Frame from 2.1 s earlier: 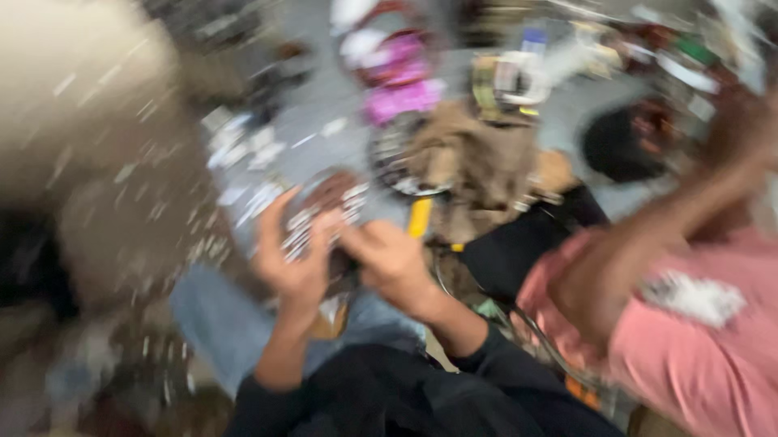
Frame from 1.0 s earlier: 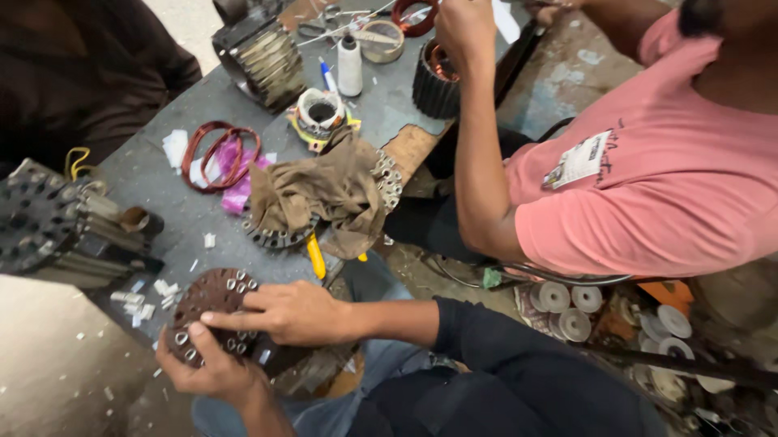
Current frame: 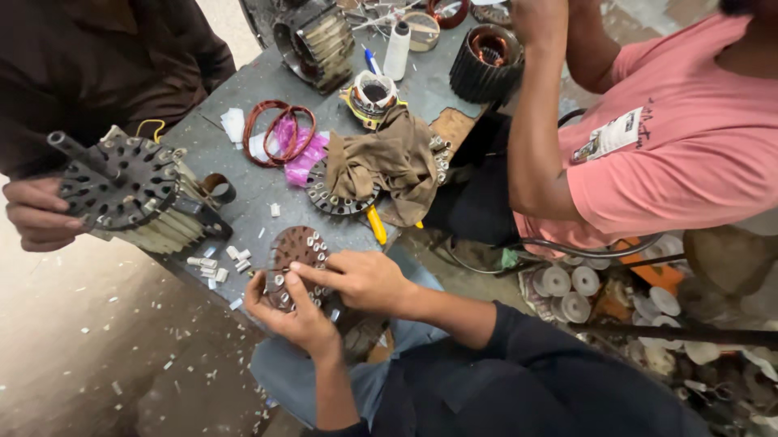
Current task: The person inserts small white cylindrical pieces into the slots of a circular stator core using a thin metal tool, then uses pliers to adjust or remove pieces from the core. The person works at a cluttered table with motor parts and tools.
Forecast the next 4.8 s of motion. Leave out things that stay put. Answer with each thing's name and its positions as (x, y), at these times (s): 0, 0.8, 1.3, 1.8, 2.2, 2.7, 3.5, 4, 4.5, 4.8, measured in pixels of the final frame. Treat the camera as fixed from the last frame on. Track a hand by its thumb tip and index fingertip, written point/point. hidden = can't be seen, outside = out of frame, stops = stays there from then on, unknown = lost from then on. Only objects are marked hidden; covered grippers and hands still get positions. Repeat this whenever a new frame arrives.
round brown slotted stator core: (295, 267) (294, 264) (304, 258) (294, 263) (278, 269) (270, 270) (294, 255) (299, 246) (296, 253) (296, 252)
thin metal tool: (283, 271) (273, 265) (276, 260) (281, 260) (284, 260) (281, 257) (276, 252) (304, 248) (281, 247) (278, 247)
left hand: (289, 276)/(261, 274) (276, 277)/(246, 273) (270, 274)/(248, 265) (277, 268)/(255, 256) (278, 266)/(254, 257) (280, 260)/(252, 256) (278, 260)/(256, 250) (276, 253)/(256, 240) (249, 251)/(249, 239) (248, 250)/(245, 241)
right hand: (333, 284)/(294, 266) (326, 283)/(283, 260) (325, 285)/(281, 256) (359, 270)/(321, 250) (323, 264)/(290, 253) (324, 266)/(286, 254) (333, 267)/(285, 249) (330, 272)/(287, 242) (334, 261)/(287, 243) (333, 260)/(286, 243)

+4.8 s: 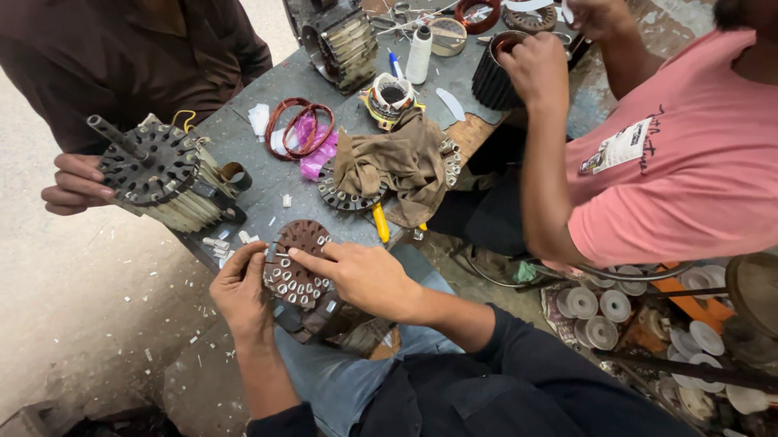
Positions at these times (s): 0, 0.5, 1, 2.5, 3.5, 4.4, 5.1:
round brown slotted stator core: (300, 261) (298, 261) (281, 257) (271, 270) (277, 271) (290, 265) (276, 273)
thin metal tool: (283, 255) (281, 251) (286, 246) (274, 256) (321, 259) hidden (303, 228)
left hand: (259, 253)/(258, 243) (190, 268)/(181, 260) (284, 270)/(257, 253) (272, 260)/(248, 257) (235, 262)/(270, 240) (269, 252)/(277, 238) (271, 268)/(247, 248)
right hand: (335, 273)/(290, 251) (332, 273)/(288, 248) (335, 265)/(295, 245) (328, 282)/(280, 257) (335, 271)/(319, 252) (303, 274)/(278, 255) (328, 258)/(307, 227)

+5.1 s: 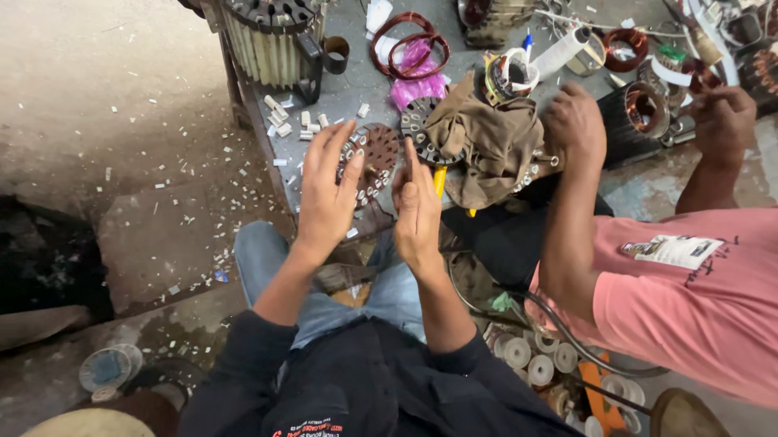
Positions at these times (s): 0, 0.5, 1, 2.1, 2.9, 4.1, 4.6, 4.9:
round brown slotted stator core: (367, 163) (365, 160) (365, 155) (366, 163) (360, 156) (377, 172) (375, 176) (383, 178)
thin metal tool: (405, 140) (368, 149) (364, 143) (371, 159) hidden (389, 169) (382, 180) (373, 186)
left hand: (358, 155)/(347, 122) (349, 158)/(345, 127) (350, 157)/(342, 124) (363, 163)/(346, 133) (354, 155)/(338, 131) (341, 156)/(348, 145) (342, 158)/(348, 149) (344, 167)/(352, 149)
right hand: (408, 181)/(408, 141) (387, 183)/(378, 150) (385, 188)/(373, 147) (392, 191)/(382, 162) (386, 195)/(365, 155) (387, 170)/(391, 159) (381, 181)/(390, 167) (380, 186)/(391, 170)

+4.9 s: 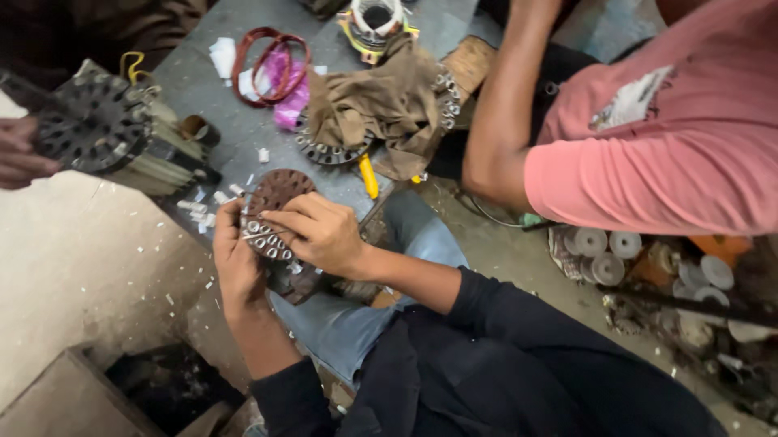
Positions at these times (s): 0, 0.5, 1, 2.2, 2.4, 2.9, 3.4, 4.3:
round brown slotted stator core: (280, 214) (284, 211) (278, 214) (271, 208) (270, 209) (271, 209) (265, 208) (257, 210)
thin metal tool: (264, 234) (263, 255) (271, 269) (253, 215) (250, 207) (245, 206) (248, 200) (253, 190)
left hand: (254, 221)/(249, 202) (255, 216)/(248, 199) (248, 221)/(242, 208) (249, 205)/(248, 195) (245, 207)/(241, 196) (219, 200)/(223, 194) (269, 219)/(228, 208) (249, 214)/(223, 201)
right hand: (275, 227)/(266, 212) (296, 237)/(266, 212) (301, 244)/(257, 220) (291, 229)/(253, 211) (295, 224)/(257, 209) (286, 221)/(262, 206) (314, 194)/(289, 176) (298, 208)/(255, 194)

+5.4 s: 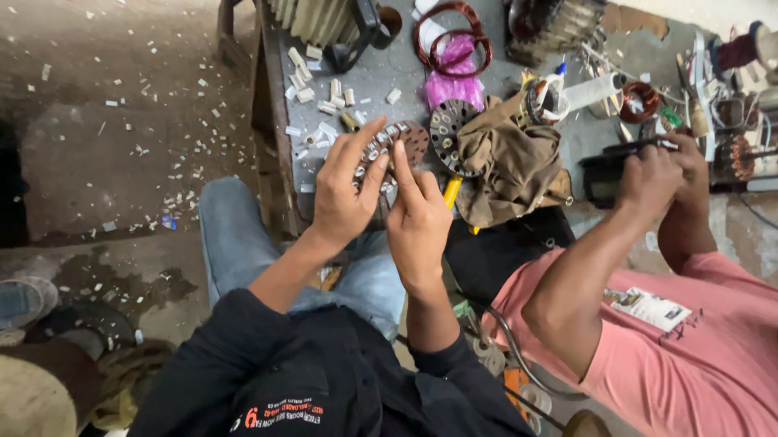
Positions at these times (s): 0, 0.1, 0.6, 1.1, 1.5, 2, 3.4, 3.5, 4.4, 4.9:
round brown slotted stator core: (391, 157) (390, 155) (393, 161) (393, 165) (392, 168) (394, 162) (390, 167) (398, 180) (414, 182) (395, 168)
left hand: (382, 156)/(377, 121) (380, 153)/(376, 119) (379, 157)/(373, 120) (386, 164)/(373, 131) (389, 165)/(374, 132) (386, 160)/(376, 131) (354, 149)/(363, 130) (335, 146)/(368, 142) (351, 128)/(353, 118) (374, 175)/(354, 131)
right hand: (403, 186)/(398, 142) (403, 190)/(398, 143) (398, 192)/(396, 140) (410, 199)/(410, 168) (400, 192)/(398, 159) (405, 197)/(397, 156) (405, 180)/(416, 169) (397, 177)/(408, 165) (413, 204)/(423, 178) (425, 196)/(432, 175)

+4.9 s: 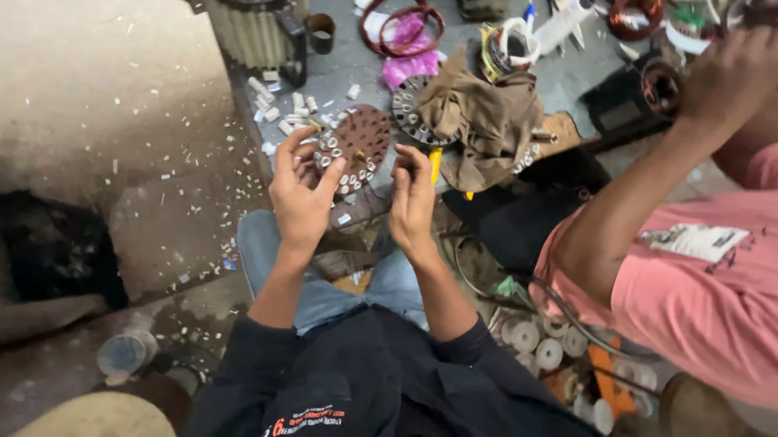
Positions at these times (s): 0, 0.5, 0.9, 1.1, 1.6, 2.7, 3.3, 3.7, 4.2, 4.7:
thin metal tool: hidden (363, 141) (349, 132) (350, 129) hidden hidden hidden hidden (355, 151) (361, 134)
left hand: (341, 161)/(310, 127) (340, 151)/(327, 120) (338, 151)/(325, 123) (338, 148)/(325, 121) (343, 147)/(327, 118) (336, 143)/(323, 113) (334, 144)/(322, 113) (332, 145)/(323, 114) (341, 142)/(330, 109) (326, 125)/(346, 120)
right hand: (400, 169)/(401, 147) (380, 173)/(372, 146) (371, 168)/(357, 136) (372, 170)/(355, 134) (375, 172)/(359, 132) (366, 178)/(349, 129) (363, 177)/(344, 132) (362, 189)/(346, 134) (384, 188)/(363, 154) (376, 168)/(369, 139)

